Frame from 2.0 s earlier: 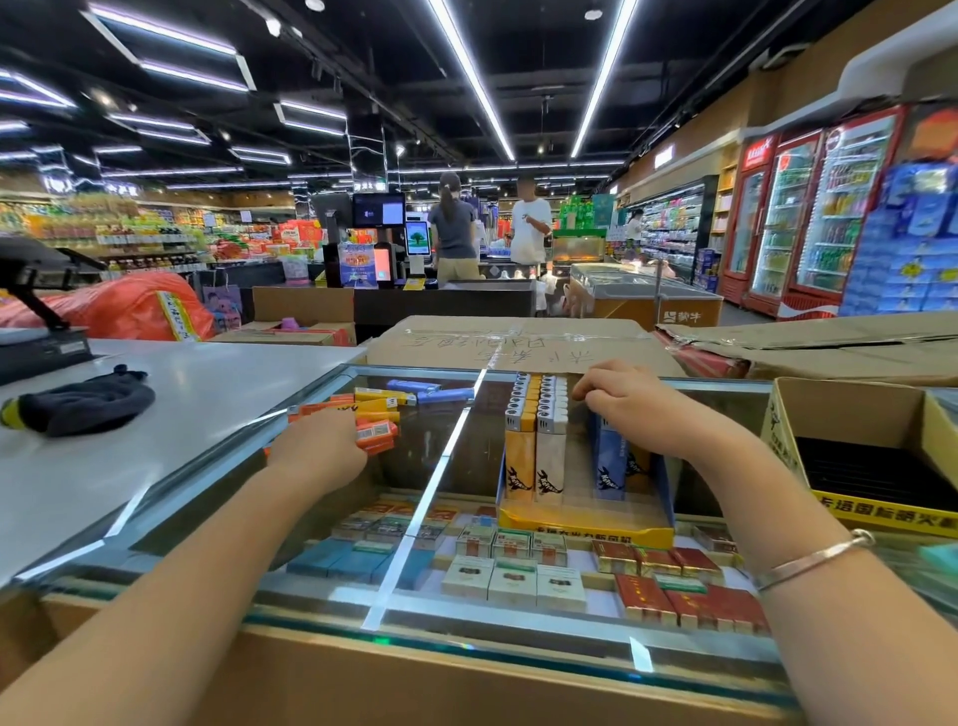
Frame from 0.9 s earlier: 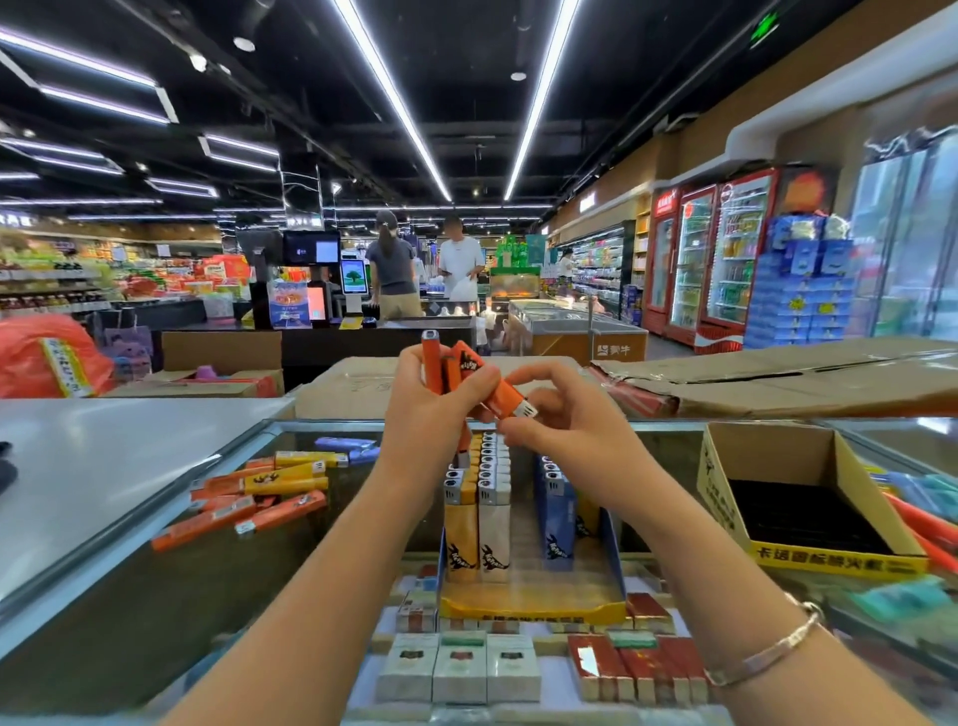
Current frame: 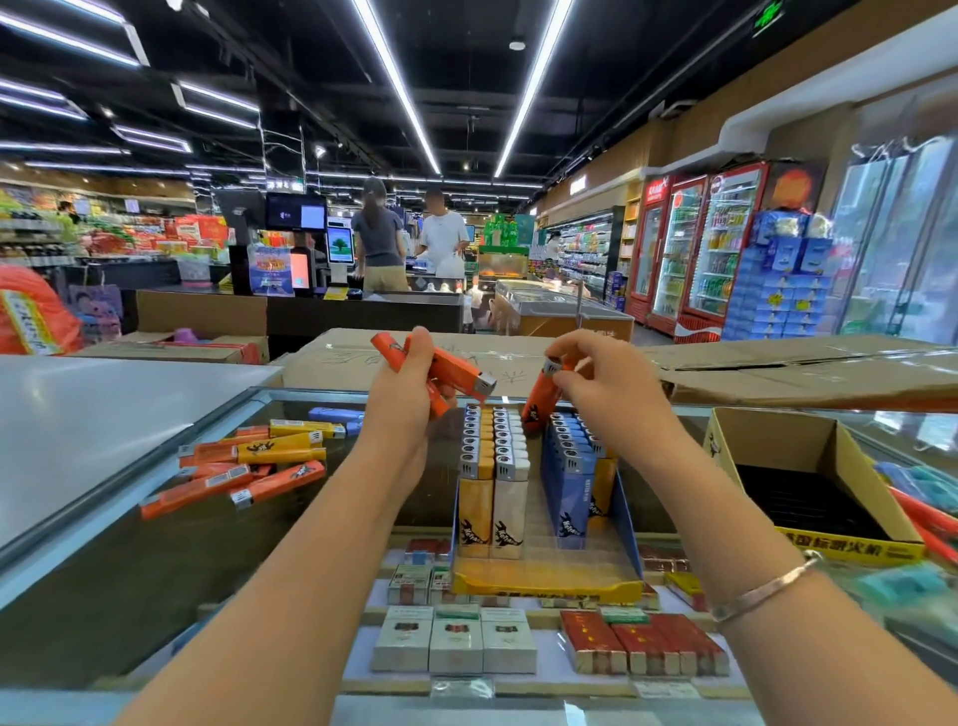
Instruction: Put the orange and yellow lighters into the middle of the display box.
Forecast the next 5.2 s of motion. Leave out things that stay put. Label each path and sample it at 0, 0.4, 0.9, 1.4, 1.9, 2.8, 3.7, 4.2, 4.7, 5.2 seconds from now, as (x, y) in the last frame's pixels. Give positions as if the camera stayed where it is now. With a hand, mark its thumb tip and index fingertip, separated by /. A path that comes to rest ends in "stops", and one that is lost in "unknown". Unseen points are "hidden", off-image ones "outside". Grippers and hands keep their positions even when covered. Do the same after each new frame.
orange lighter: (540, 400) (532, 429) (533, 436) (534, 442) (536, 443) hidden hidden hidden hidden hidden
orange lighter: (458, 373) (453, 371) (456, 376) (460, 374) (509, 368) (535, 439) (539, 450) (539, 450) (539, 450) hidden
orange lighter: (398, 359) (391, 362) (394, 366) (396, 367) (435, 369) (434, 385) (462, 385) (513, 367) (553, 396) (535, 451)
left hand: (419, 329)/(442, 354) (410, 332)/(429, 353) (417, 338)/(433, 363) (421, 340)/(435, 358) (473, 343)/(486, 355) (428, 342)/(437, 360) (473, 340)/(438, 342) (508, 368)/(482, 332) (525, 440)/(524, 406) (525, 442)/(525, 409)
right hand: (553, 365)/(539, 349) (533, 398)/(517, 394) (528, 405)/(519, 401) (528, 407)/(518, 410) (530, 377)/(535, 359) (532, 405)/(517, 387) (535, 368)/(532, 378) (545, 368)/(552, 353) (571, 359)/(546, 333) (534, 413)/(519, 400)

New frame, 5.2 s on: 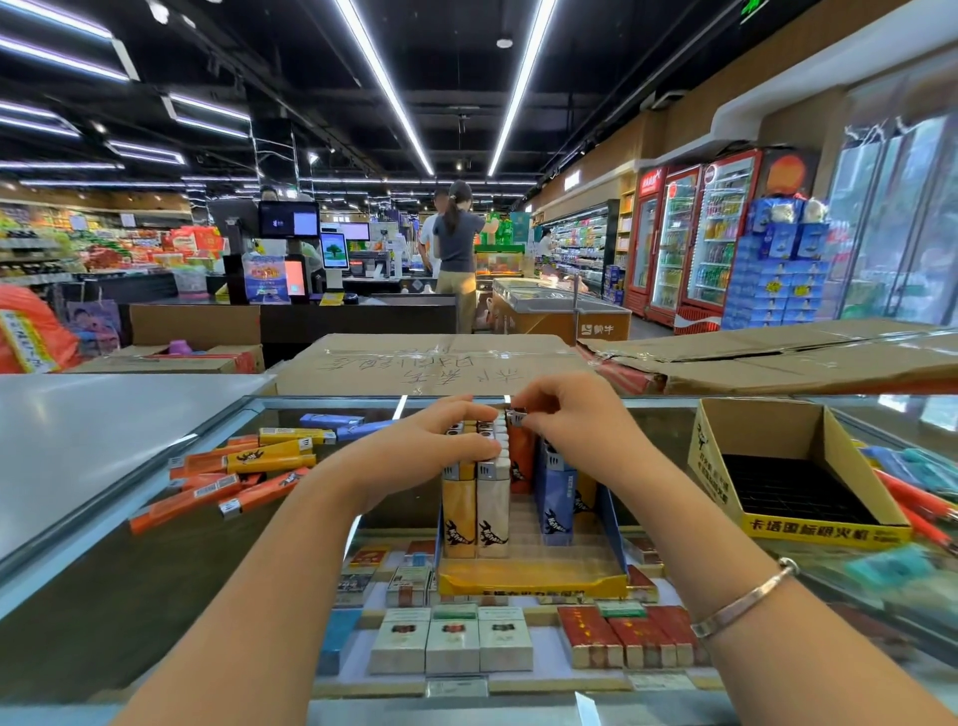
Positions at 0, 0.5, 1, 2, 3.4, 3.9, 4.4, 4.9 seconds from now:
yellow lighter: (271, 449) (271, 449) hidden hidden (467, 379) (562, 373) (591, 472) (588, 489)
orange lighter: (266, 491) (266, 491) (266, 491) hidden (437, 402) (490, 390) (507, 411) (482, 427)
yellow lighter: (272, 464) (272, 464) hidden hidden (432, 381) (485, 366) (498, 389) (469, 402)
left hand: (508, 440)/(509, 408) (484, 417)/(490, 402) (280, 489)/(278, 476) (300, 471)/(295, 470) (472, 397)/(447, 392) (532, 383)/(504, 383) (552, 404)/(508, 384) (526, 401)/(485, 394)
right hand: (518, 411)/(503, 399) (515, 407)/(505, 415) (521, 405)/(506, 412) (523, 406)/(508, 413) (527, 399)/(510, 401) (565, 341)/(558, 318) (573, 437)/(567, 422) (575, 454)/(570, 433)

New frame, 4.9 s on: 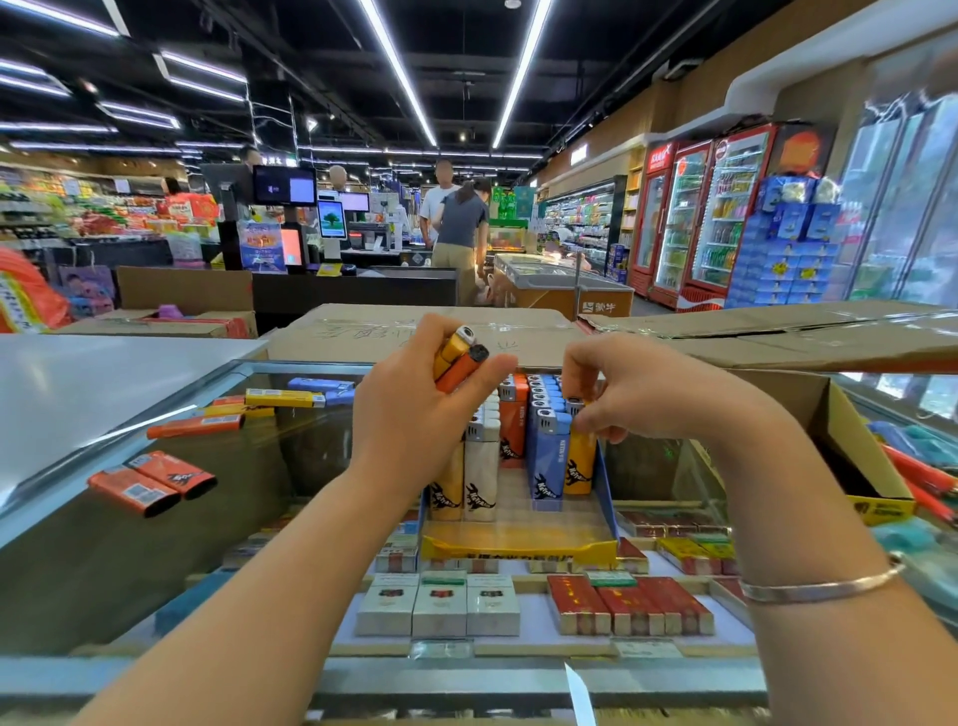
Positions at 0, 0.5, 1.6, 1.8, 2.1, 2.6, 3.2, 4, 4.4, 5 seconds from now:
yellow lighter: (579, 451) (582, 453) (561, 473) stops
orange lighter: (461, 368) (473, 369) (436, 337) (431, 345) (471, 325) (546, 316) (512, 432) (480, 421) stops
yellow lighter: (452, 350) (465, 350) (399, 294) (373, 294) (382, 299) (410, 321) (412, 314) (465, 347) (505, 336) (590, 430)
left hand: (517, 356)/(474, 350) (523, 357)/(481, 350) (483, 284)/(443, 274) (456, 278)/(408, 273) (456, 288)/(415, 295) (433, 306)/(430, 309) (429, 305)/(431, 309) (460, 314)/(433, 306) (501, 336)/(493, 315) (546, 467)/(562, 390)
right hand: (568, 418)/(564, 396) (570, 427)/(568, 403) (457, 405)/(467, 349) (445, 402)/(464, 349) (507, 339)/(508, 321) (575, 278)/(580, 277) (501, 380)/(495, 372) (477, 382)/(464, 331) (490, 367)/(481, 320) (565, 409)/(565, 383)

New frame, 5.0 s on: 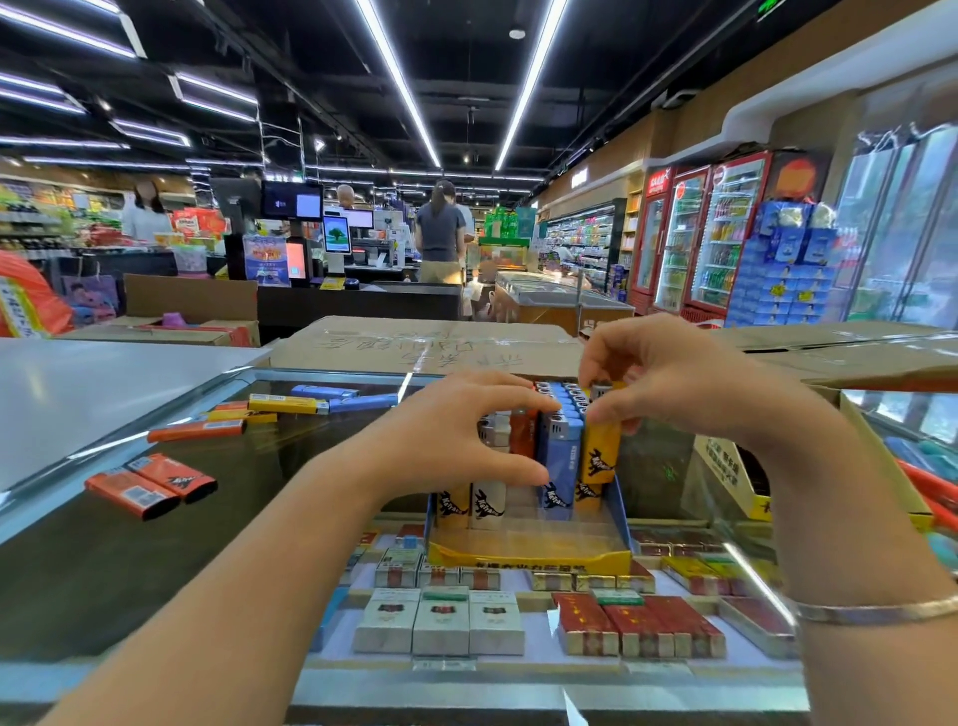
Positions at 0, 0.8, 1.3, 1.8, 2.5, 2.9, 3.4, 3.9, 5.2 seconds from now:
yellow lighter: (602, 437) (595, 473) (554, 472) stops
orange lighter: (171, 476) (171, 476) (171, 476) hidden hidden hidden hidden (505, 338) (525, 354)
orange lighter: (132, 493) (132, 493) (132, 493) hidden hidden hidden hidden (517, 261) (403, 335)
orange lighter: (196, 430) (196, 430) (196, 430) (196, 430) hidden hidden (299, 420) (477, 269) (347, 305)
left hand: (558, 474)/(573, 396) (530, 382)/(538, 364) (283, 428)/(273, 381) (246, 457)/(216, 429) (234, 435)/(216, 414) (254, 433)/(242, 445) (317, 445)/(304, 436) (543, 281)/(528, 269) (378, 262)/(379, 276)
right hand: (577, 415)/(577, 388) (556, 453)/(565, 407) (517, 449)/(524, 396) (518, 446)/(526, 396) (515, 446)/(526, 397) (512, 441)/(528, 396) (516, 355)/(526, 386) (517, 326)/(532, 301) (515, 346)/(519, 329)

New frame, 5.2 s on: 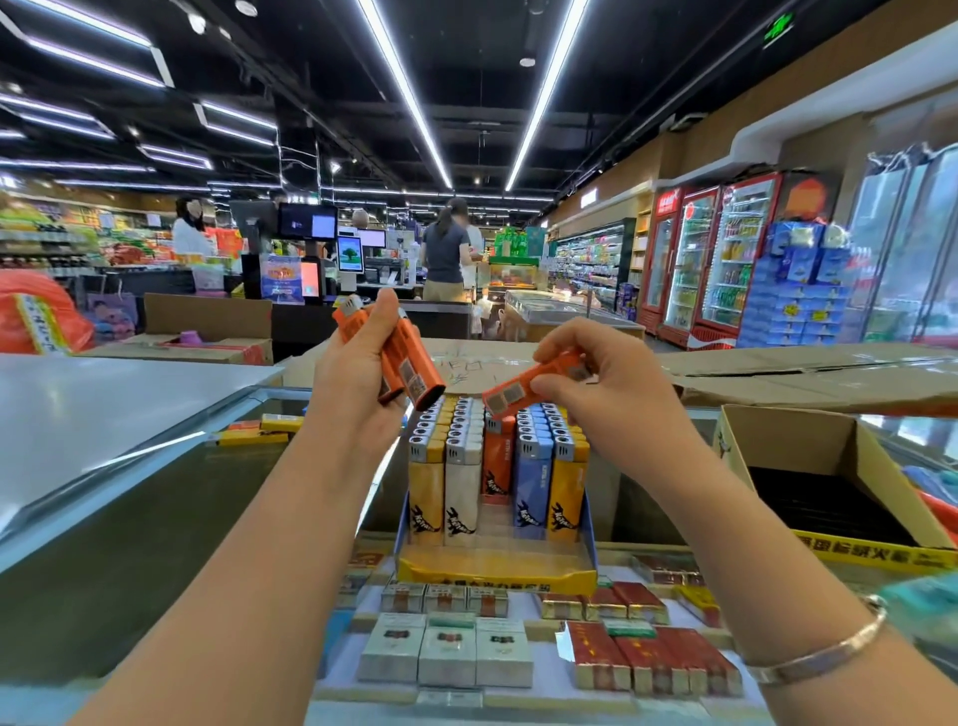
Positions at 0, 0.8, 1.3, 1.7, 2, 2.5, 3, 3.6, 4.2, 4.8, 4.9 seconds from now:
orange lighter: (533, 385) (496, 447) (496, 462) (496, 469) (495, 468) (495, 468) hidden hidden hidden hidden hidden
orange lighter: (413, 362) (422, 394) (431, 322) (452, 320) (499, 360) (514, 386) (498, 464) (498, 477) (498, 477) hidden hidden
orange lighter: (359, 332) (366, 377) (376, 383) (386, 374) (420, 372) (403, 368) (415, 362) (454, 358) (534, 371) (498, 465) (497, 470)
left hand: (390, 289)/(391, 302) (393, 324)/(385, 349) (401, 328)/(403, 334) (424, 335)/(423, 329) (476, 351)/(465, 356) (407, 327)/(428, 321) (415, 317)/(438, 311) (439, 329)/(442, 333) (496, 394)/(499, 350) (495, 416)/(500, 390) (499, 411)/(494, 385)
right hand: (524, 373)/(528, 356) (493, 404)/(469, 400) (511, 414)/(475, 405) (495, 413)/(469, 418) (510, 376)/(504, 335) (502, 361)/(496, 331) (483, 418)/(476, 397) (491, 397)/(487, 410) (510, 357)/(499, 311) (470, 443)/(466, 417) (471, 450)/(470, 426)

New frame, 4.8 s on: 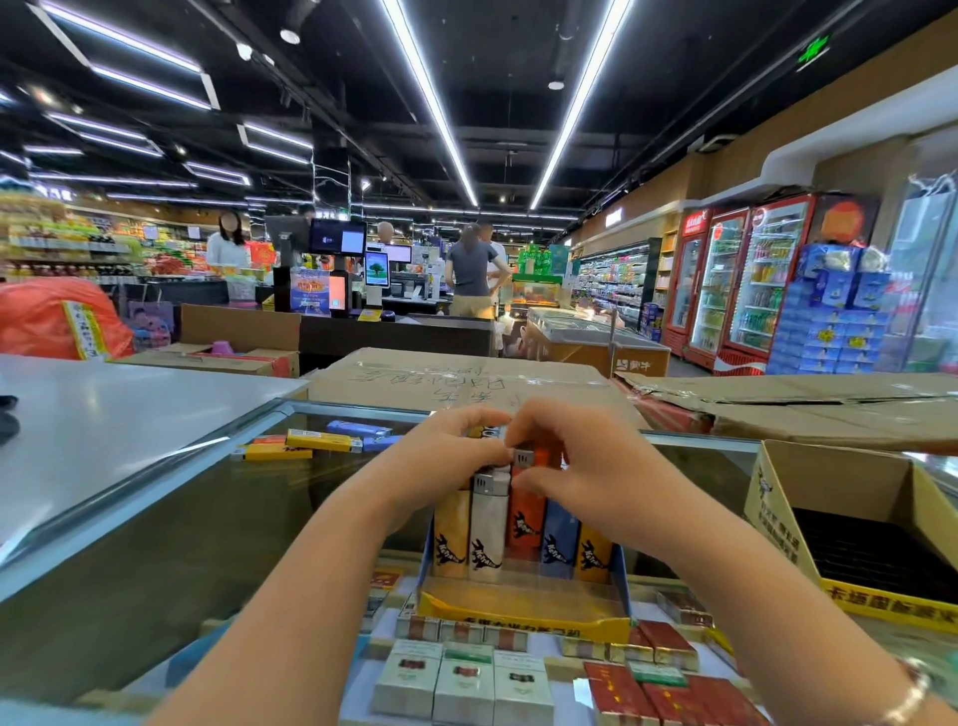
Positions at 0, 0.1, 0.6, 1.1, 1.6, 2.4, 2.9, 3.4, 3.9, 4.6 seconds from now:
orange lighter: (528, 498) (527, 503) (526, 520) stops
yellow lighter: (277, 452) (277, 452) (277, 452) hidden hidden (392, 422) (517, 375) (556, 399) (621, 492) (612, 543)
yellow lighter: (323, 440) (323, 440) (323, 440) hidden hidden (387, 364) (434, 335) (479, 388) (509, 434) (505, 422)
left hand: (524, 444)/(529, 416) (528, 439)/(522, 411) (474, 395)/(482, 390) (345, 449)/(342, 415) (338, 446)/(317, 418) (410, 362)/(388, 359) (462, 318)/(465, 329) (501, 375)/(493, 394) (528, 430)/(516, 428) (495, 424)/(513, 412)
right hand: (499, 472)/(496, 445) (500, 479)/(499, 455) (500, 491)/(507, 466) (496, 479)/(506, 453) (498, 479)/(508, 453) (522, 412)/(521, 427) (516, 417)/(549, 366) (556, 378)/(569, 372) (585, 455)/(592, 430) (583, 507)/(581, 473)

